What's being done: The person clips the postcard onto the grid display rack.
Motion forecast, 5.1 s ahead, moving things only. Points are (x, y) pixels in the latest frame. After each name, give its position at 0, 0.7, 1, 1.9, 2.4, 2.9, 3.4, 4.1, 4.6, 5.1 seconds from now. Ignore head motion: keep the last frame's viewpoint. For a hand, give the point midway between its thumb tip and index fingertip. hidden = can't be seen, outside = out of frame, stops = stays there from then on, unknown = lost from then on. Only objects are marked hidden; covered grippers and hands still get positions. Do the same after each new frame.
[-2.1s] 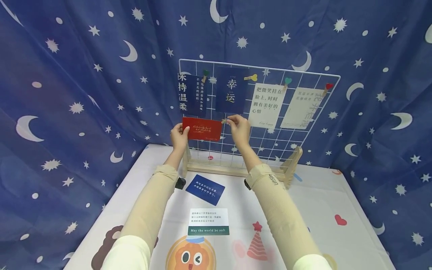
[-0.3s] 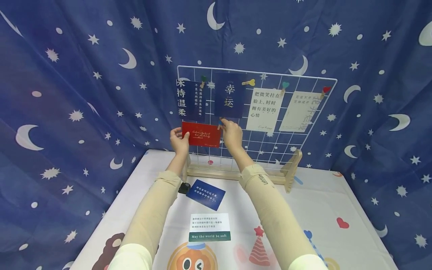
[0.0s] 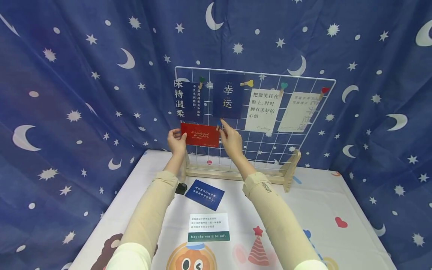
left hand: (183, 132) (182, 133) (183, 133) (191, 143) (194, 158) (198, 171) (197, 178) (195, 185) (196, 189) (194, 192)
right hand: (220, 125) (226, 132) (228, 138) (235, 146) (242, 156) (248, 171) (257, 186) (265, 202) (274, 210) (277, 218)

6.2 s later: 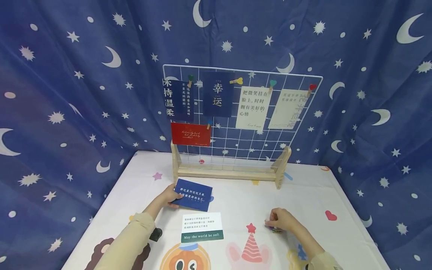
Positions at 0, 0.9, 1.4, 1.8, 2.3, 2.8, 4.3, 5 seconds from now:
blue postcard with two lines of text: (192, 195) (195, 191) (200, 187) (206, 183) (213, 181) (217, 178) (227, 164) (227, 158)
wooden clip with purple heart: (268, 224) (269, 222) (270, 220) (271, 215) (270, 209) (272, 207) (262, 190) (262, 174)
left hand: (181, 191) (183, 188) (188, 184) (193, 181) (201, 178) (205, 174) (214, 164) (214, 158)
right hand: (268, 223) (269, 222) (269, 219) (270, 216) (269, 210) (267, 208) (263, 189) (262, 173)

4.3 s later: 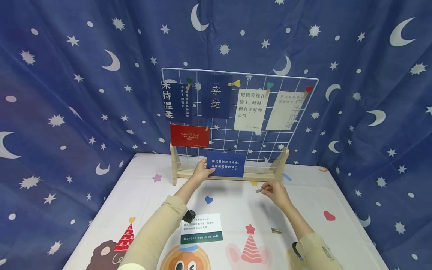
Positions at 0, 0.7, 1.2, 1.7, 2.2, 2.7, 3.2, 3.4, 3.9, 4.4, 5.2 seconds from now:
blue postcard with two lines of text: (225, 165) (225, 159) (228, 156) (230, 151) stops
wooden clip with purple heart: (261, 191) (260, 175) (258, 166) (255, 152) (252, 140) (251, 139) (248, 140) stops
left hand: (213, 165) (213, 160) (217, 157) (217, 152) (216, 150) (217, 151) (216, 150) (215, 152) (211, 154) (208, 155) (205, 160)
right hand: (261, 190) (260, 174) (259, 166) (257, 151) (253, 139) (251, 138) (248, 139) (247, 138) (246, 138) (247, 138) (251, 142)

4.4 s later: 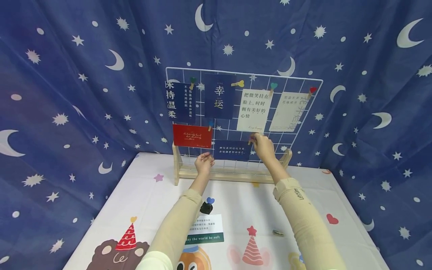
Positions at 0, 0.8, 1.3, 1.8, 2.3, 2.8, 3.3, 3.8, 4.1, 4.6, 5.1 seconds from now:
left hand: (211, 156) (208, 161) (206, 160) (207, 163) (204, 167) (203, 176) (200, 198) (194, 213) (194, 217) (194, 221) (191, 226)
right hand: (250, 139) (254, 143) (254, 144) (255, 147) (258, 155) (262, 164) (264, 187) (269, 210) (272, 218) (276, 224) (276, 224)

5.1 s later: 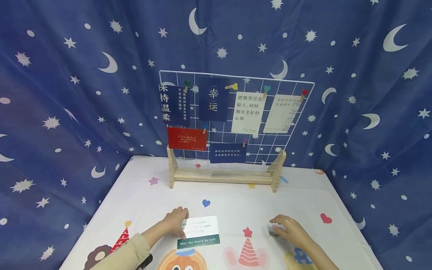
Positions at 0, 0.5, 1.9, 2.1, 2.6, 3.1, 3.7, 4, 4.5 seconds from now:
white and green postcard: (198, 232) (196, 227) (194, 207) (192, 204) (193, 199) (197, 201) (206, 198) (210, 197) (216, 192)
wooden clip with green heart: (273, 234) (273, 234) (273, 232) (272, 233) (273, 234) (273, 233) (273, 226) (274, 224) (274, 221)
left hand: (186, 229) (185, 225) (182, 204) (180, 202) (180, 201) (184, 203) (192, 199) (197, 196) (202, 191)
right hand: (271, 225) (273, 226) (273, 233) (272, 234) (271, 237) (271, 236) (273, 230) (272, 227) (272, 225)

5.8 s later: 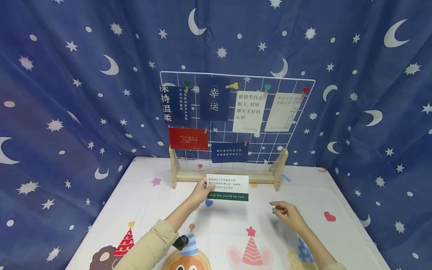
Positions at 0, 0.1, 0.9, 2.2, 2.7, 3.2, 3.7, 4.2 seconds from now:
white and green postcard: (227, 187) (227, 187) (233, 185) (247, 174) (252, 176) (256, 170) (260, 164) (264, 162)
wooden clip with green heart: (275, 211) (275, 210) (269, 202) (269, 196) (274, 189) (278, 181) (282, 174) (288, 161)
left hand: (214, 181) (215, 182) (219, 182) (233, 176) (237, 173) (241, 172) (246, 165) (247, 165)
right hand: (271, 207) (271, 207) (266, 203) (269, 194) (274, 188) (280, 180) (284, 174) (290, 159)

